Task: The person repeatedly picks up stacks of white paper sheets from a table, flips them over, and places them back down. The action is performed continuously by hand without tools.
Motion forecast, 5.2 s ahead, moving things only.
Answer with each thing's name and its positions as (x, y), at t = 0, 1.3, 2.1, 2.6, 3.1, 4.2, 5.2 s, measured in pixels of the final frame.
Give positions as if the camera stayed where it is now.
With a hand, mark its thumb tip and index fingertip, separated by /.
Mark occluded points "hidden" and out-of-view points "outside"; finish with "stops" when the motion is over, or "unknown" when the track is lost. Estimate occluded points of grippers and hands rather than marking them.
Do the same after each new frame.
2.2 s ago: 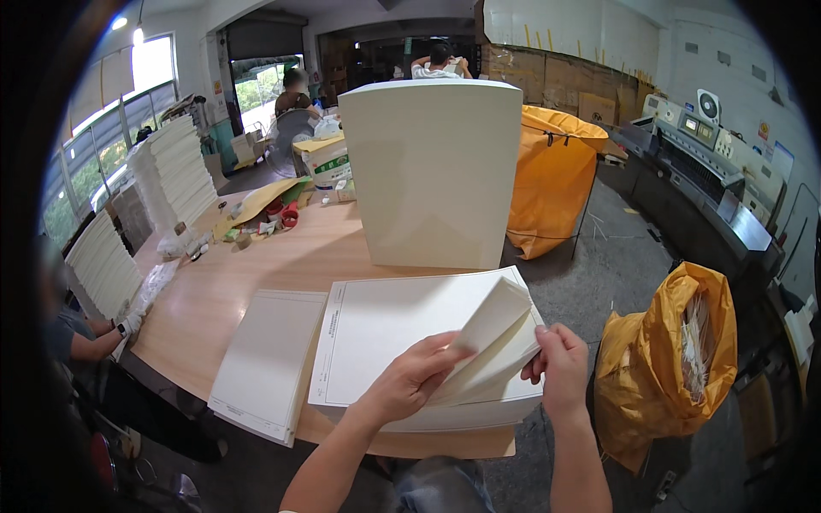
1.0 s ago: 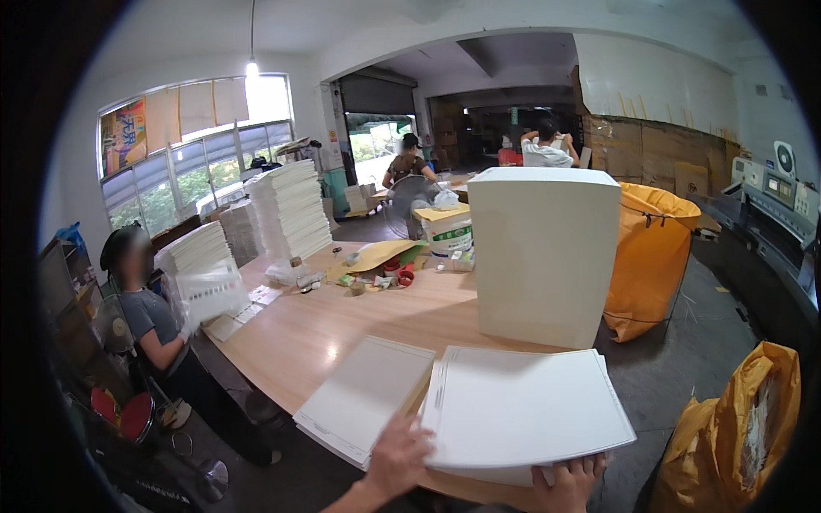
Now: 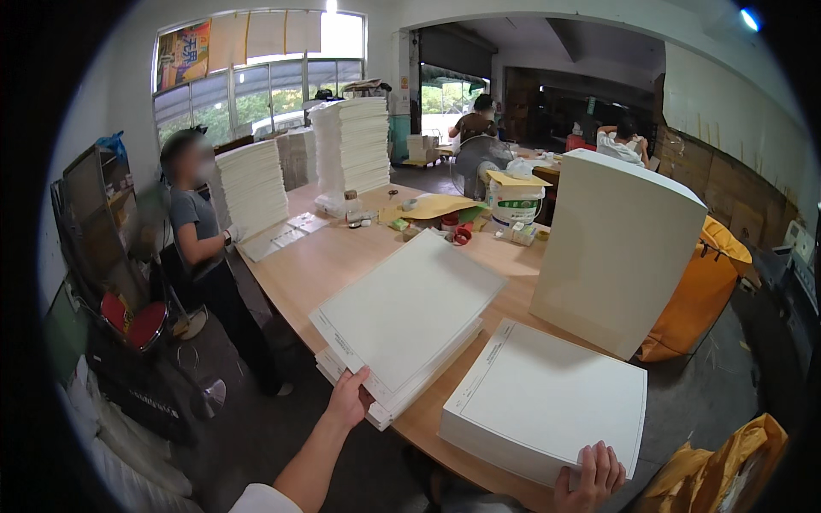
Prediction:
batch of white printed sheets: (408, 312) (385, 325) hidden hidden hidden hidden hidden
left hand: (367, 369)/(375, 360) (406, 362)/(402, 356) (570, 442)/(575, 436) (573, 457)/(590, 433) (574, 441)/(597, 418) (575, 448)/(599, 422) (539, 455)/(580, 447)
right hand: (566, 470)/(585, 451) (620, 490)/(617, 476) (623, 472)/(626, 489) (647, 431)/(639, 454) (647, 423)/(637, 445) (653, 422)/(642, 446) (551, 477)/(570, 458)

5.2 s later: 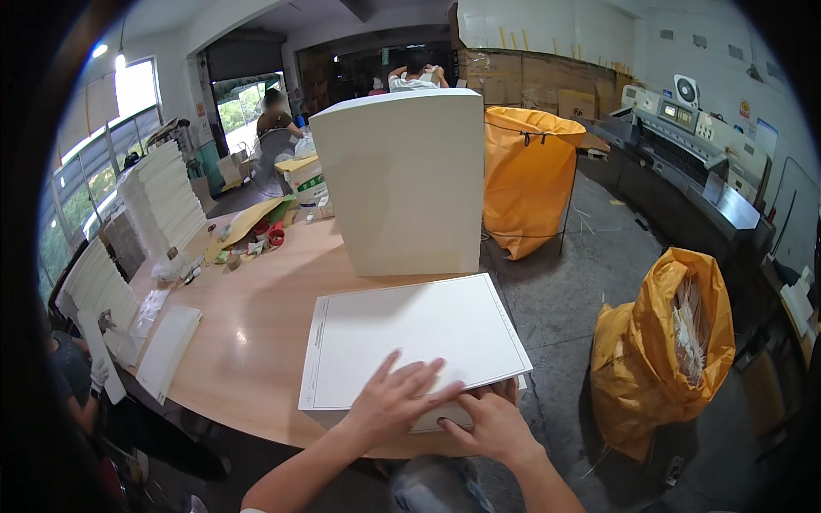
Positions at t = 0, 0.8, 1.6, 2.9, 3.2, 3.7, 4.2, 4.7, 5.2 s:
batch of white printed sheets: (410, 341) (419, 372) (275, 379) stops
left hand: (420, 406)/(450, 382) (327, 429)/(348, 419) (265, 427)/(268, 419) (442, 381)/(447, 367) (449, 401)/(450, 362) (439, 394)/(441, 353) (444, 400)/(446, 363) (443, 394)/(450, 360) (440, 391)/(451, 363)
right hand: (444, 422)/(454, 394) (441, 420)/(455, 394) (455, 411)/(462, 382) (522, 343)/(531, 365) (520, 330)/(526, 356) (524, 319)/(518, 352) (512, 324)/(518, 351) stops

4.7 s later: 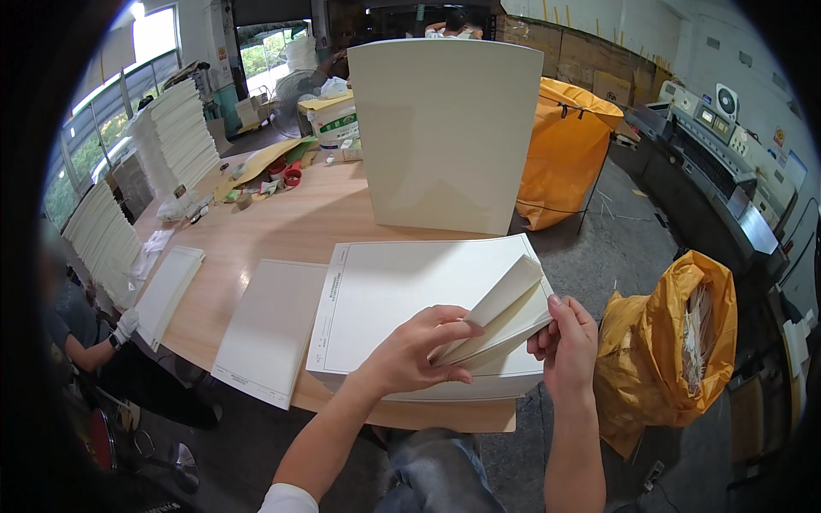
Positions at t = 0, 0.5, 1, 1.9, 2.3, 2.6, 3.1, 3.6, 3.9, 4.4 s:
batch of white printed sheets: (423, 304) (424, 304) (432, 304) (440, 340) (377, 284) (332, 269) (252, 287) (272, 314) stops
left hand: (466, 365)/(481, 328) (463, 362)/(482, 331) (465, 374)/(486, 340) (320, 400)/(325, 391) (318, 388)/(319, 367) (312, 383)/(311, 370) (244, 358)/(249, 346) (265, 363)/(274, 357) (268, 391)/(262, 382) (460, 345)/(465, 335)
right hand: (554, 295)/(554, 325) (550, 295)/(554, 326) (474, 380)/(491, 358) (455, 392)/(471, 368) (460, 383)/(471, 357) (462, 385)/(472, 356) (470, 383)/(480, 356) (478, 381)/(487, 350) (522, 377)/(534, 351) (556, 359)/(560, 370)

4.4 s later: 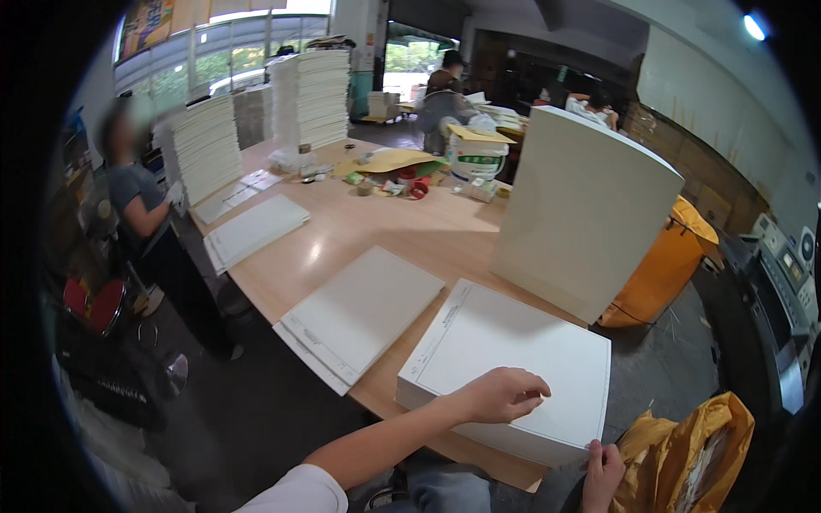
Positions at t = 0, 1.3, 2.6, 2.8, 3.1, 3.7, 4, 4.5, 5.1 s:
batch of white printed sheets: (511, 355) (518, 363) (518, 361) (517, 360) (521, 361) (517, 389) (509, 388) (374, 269) (360, 310)
left hand: (535, 405)/(543, 398) (533, 422)/(554, 399) (528, 429)/(559, 403) (529, 428)/(558, 398) (518, 433)/(555, 424) (421, 426)/(428, 411) (417, 414)/(431, 413) (313, 349)/(324, 334) (323, 348)/(332, 348)
right hand: (594, 446)/(591, 457) (622, 395)/(610, 419) (622, 396)/(611, 420) (603, 425)/(600, 435) (515, 446)/(533, 428) (512, 445)/(533, 434) (516, 444)/(535, 432) (526, 439)/(545, 420) (530, 442)/(550, 420)

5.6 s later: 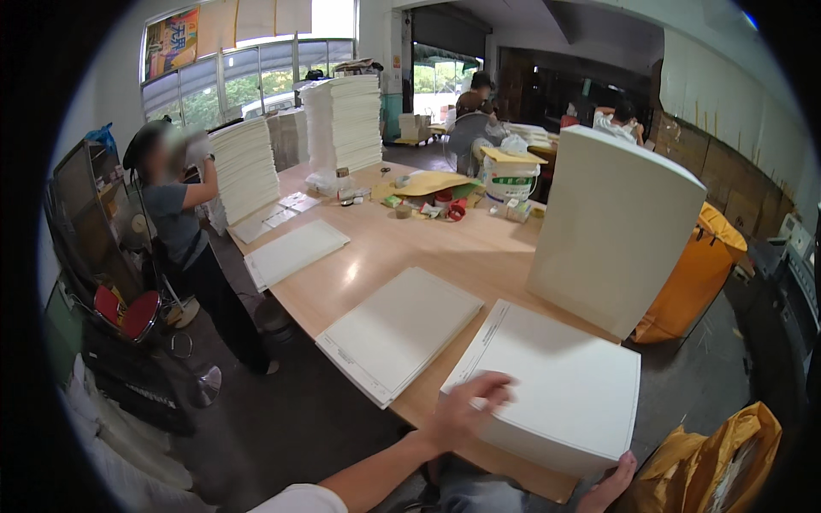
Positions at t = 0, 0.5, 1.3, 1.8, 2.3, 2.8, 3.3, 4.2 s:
batch of white printed sheets: (548, 373) (550, 373) (556, 377) (559, 377) (559, 376) (557, 377) (560, 379) (545, 403)
left hand: (497, 393)/(501, 387) (576, 424)/(572, 419) (563, 435)/(585, 401) (565, 441)/(591, 404) (565, 436)/(590, 410) (565, 434)/(589, 415) (547, 446)/(578, 441) (452, 421)/(467, 417)
right hand: (627, 460)/(619, 452) (627, 451)/(626, 464) (650, 409)/(637, 435) (647, 407)/(635, 432) (647, 405)/(636, 429) (647, 403)/(635, 426) (544, 459)/(562, 439) (546, 456)/(559, 452)

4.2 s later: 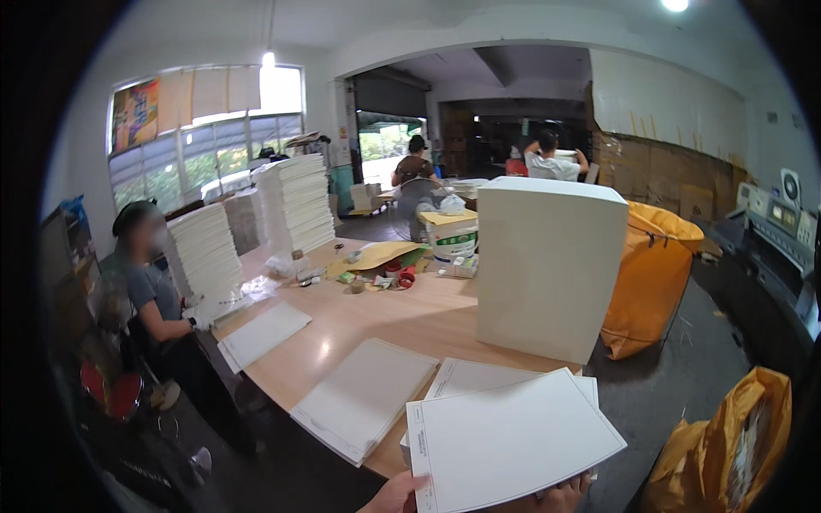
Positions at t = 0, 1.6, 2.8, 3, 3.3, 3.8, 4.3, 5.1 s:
batch of white printed sheets: (511, 440) (371, 390) stops
left hand: (420, 469)/(435, 464) (372, 445)/(372, 434) (533, 472)/(546, 442) (528, 475)/(545, 440) (530, 455)/(544, 429) (529, 470)/(542, 444) stops
right hand: (524, 487)/(538, 481) (600, 475)/(599, 466) (605, 432)/(600, 447) (602, 427)/(596, 446) (592, 426)/(591, 450) (599, 425)/(593, 449) (598, 424)/(594, 446) (580, 457)/(588, 463)

